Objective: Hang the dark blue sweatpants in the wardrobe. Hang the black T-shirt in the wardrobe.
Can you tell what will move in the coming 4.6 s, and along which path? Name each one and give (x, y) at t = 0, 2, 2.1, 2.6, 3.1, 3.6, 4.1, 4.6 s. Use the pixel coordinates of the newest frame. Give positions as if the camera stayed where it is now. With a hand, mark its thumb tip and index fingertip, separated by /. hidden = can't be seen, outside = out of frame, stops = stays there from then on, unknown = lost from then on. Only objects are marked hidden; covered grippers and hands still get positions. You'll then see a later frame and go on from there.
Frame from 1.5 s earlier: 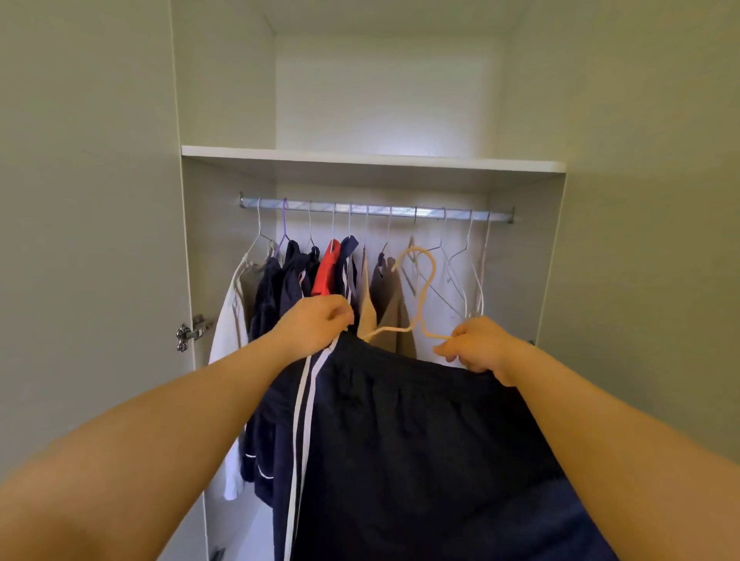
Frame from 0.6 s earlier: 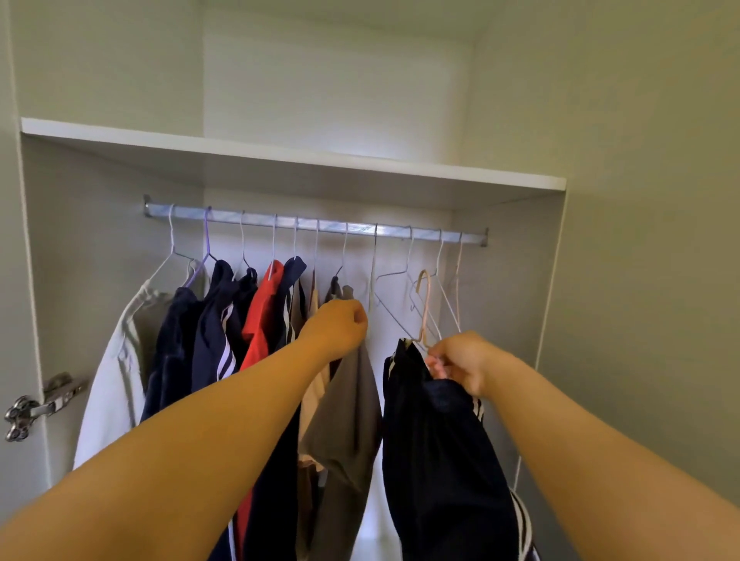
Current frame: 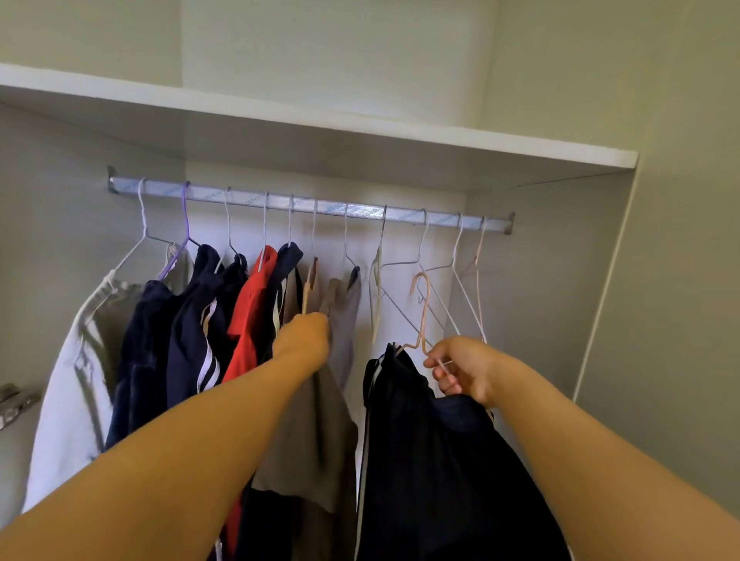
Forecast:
dark blue sweatpants with white stripes: (445, 474) (347, 348) (347, 351) (346, 370) (344, 398) stops
peach wire hanger: (421, 340) (346, 252) (346, 253) (346, 259) (347, 266) hidden hidden hidden
gray-brown shirt on a hanger: (335, 393) (310, 367) (304, 369) (297, 396) (323, 381) stops
left hand: (311, 335)/(317, 330) (310, 284)/(307, 279) (310, 284)/(309, 278) (302, 286)/(290, 276) (180, 434)/(183, 426) outside unknown
right hand: (433, 365)/(432, 366) (346, 260)/(346, 258) unknown

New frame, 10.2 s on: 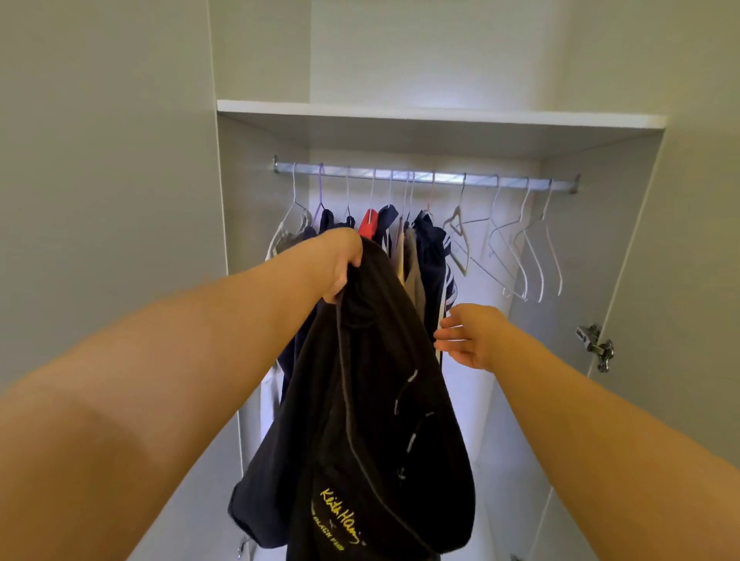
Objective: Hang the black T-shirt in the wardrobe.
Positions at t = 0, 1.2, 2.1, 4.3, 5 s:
black T-shirt with yellow lettering: (364, 422) (399, 300) (405, 388) (306, 445) (284, 452)
cream plastic hanger: (457, 235) (449, 216) (495, 246) (463, 366) (434, 374)
left hand: (355, 268)/(351, 267) (395, 230)/(395, 226) (403, 266)/(407, 248) (295, 258)/(278, 255) (332, 258)/(311, 257)
right hand: (450, 316)/(439, 327) (458, 229)/(452, 238) (533, 296)/(527, 315) (465, 298)/(452, 339) (428, 295)/(413, 336)

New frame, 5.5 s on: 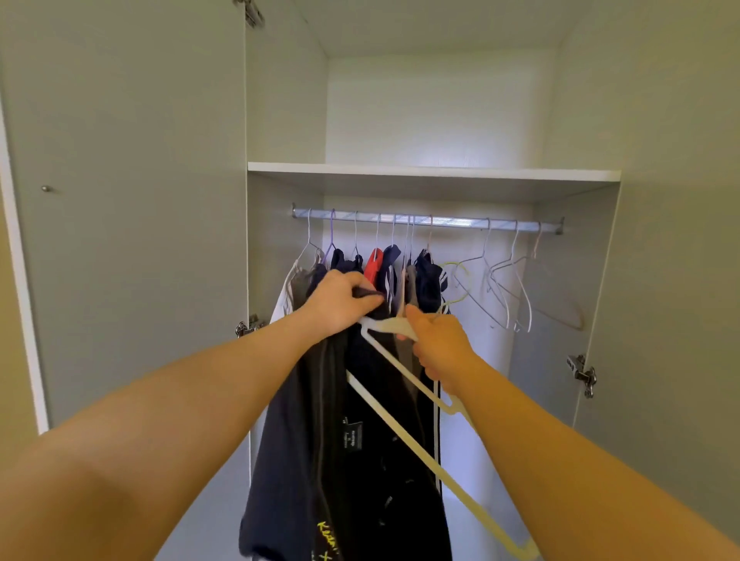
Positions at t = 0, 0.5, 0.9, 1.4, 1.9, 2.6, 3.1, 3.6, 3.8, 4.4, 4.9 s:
black T-shirt with yellow lettering: (341, 451) (329, 427) (335, 440) (326, 428) (340, 441) (342, 471) (350, 463) (356, 445) (355, 446) (460, 464) (550, 466)
cream plastic hanger: (410, 370) (436, 329) (421, 279) (377, 271) (366, 330) (385, 323) (389, 329) (392, 325) (403, 335) (483, 379) (540, 376)
left hand: (377, 294)/(374, 296) (392, 304)/(392, 294) (364, 268)/(360, 260) (317, 256)/(318, 253) (322, 315)/(323, 312) (330, 301)/(335, 300) (333, 309)/(342, 305) (336, 308)/(343, 301) (349, 319)/(357, 309) (390, 343)/(393, 336) (430, 333)/(434, 332)
right hand: (406, 305)/(396, 338) (457, 284)/(455, 294) (373, 383)/(375, 368) (471, 408)/(456, 403) (499, 362)/(480, 361) (468, 359)/(472, 329) (479, 331)/(481, 351) (457, 309)/(453, 323) (426, 333)/(438, 347) (511, 384)/(530, 403) (564, 397)/(566, 406)

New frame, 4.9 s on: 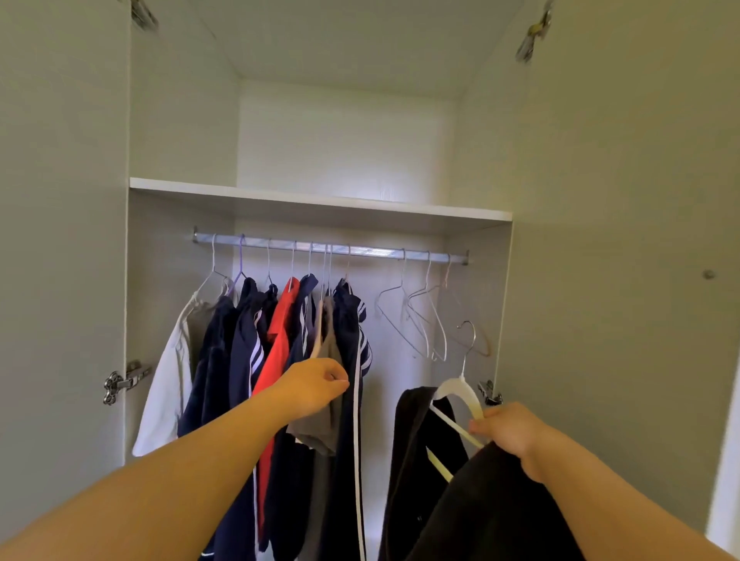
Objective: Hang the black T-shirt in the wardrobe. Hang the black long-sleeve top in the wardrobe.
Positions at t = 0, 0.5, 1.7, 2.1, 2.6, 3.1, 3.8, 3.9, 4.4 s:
black T-shirt with yellow lettering: (468, 503) (412, 408) (379, 358) (377, 375) (382, 384) (382, 384) hidden hidden hidden
cream plastic hanger: (456, 416) (403, 333) (372, 283) (367, 283) (370, 292) (370, 292) hidden hidden hidden
left hand: (344, 377)/(349, 375) (355, 320)/(359, 319) (359, 299)/(360, 296) (347, 308)/(349, 302) (296, 385)/(302, 377) outside outside outside unknown
right hand: (478, 435)/(480, 443) (404, 344)/(400, 352) (374, 294)/(370, 298) (372, 303)/(371, 304) (320, 390)/(323, 393) outside outside outside outside

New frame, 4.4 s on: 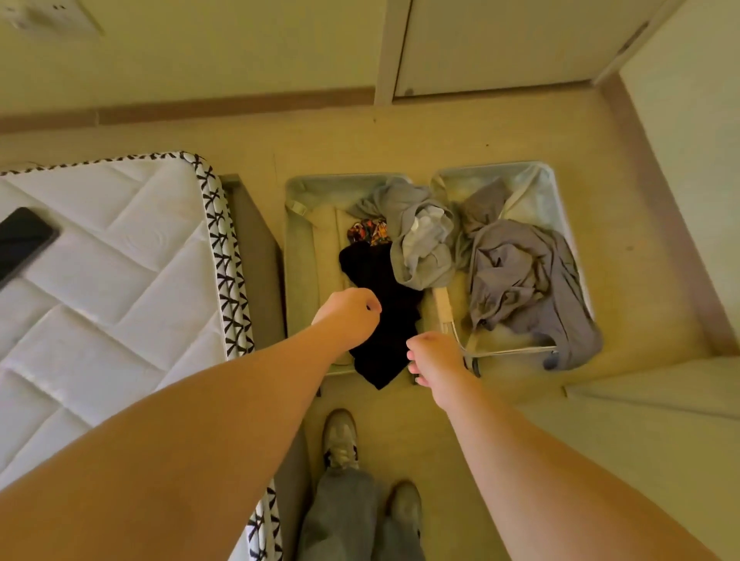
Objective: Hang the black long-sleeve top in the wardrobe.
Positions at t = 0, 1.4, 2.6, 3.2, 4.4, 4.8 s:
black long-sleeve top with colorful bear print: (384, 312) (386, 305) (462, 230) hidden hidden hidden
left hand: (368, 302)/(381, 303) (401, 378)/(386, 332) (581, 85)/outside unknown
right hand: (414, 349)/(408, 349) (392, 363)/(392, 351) outside unknown

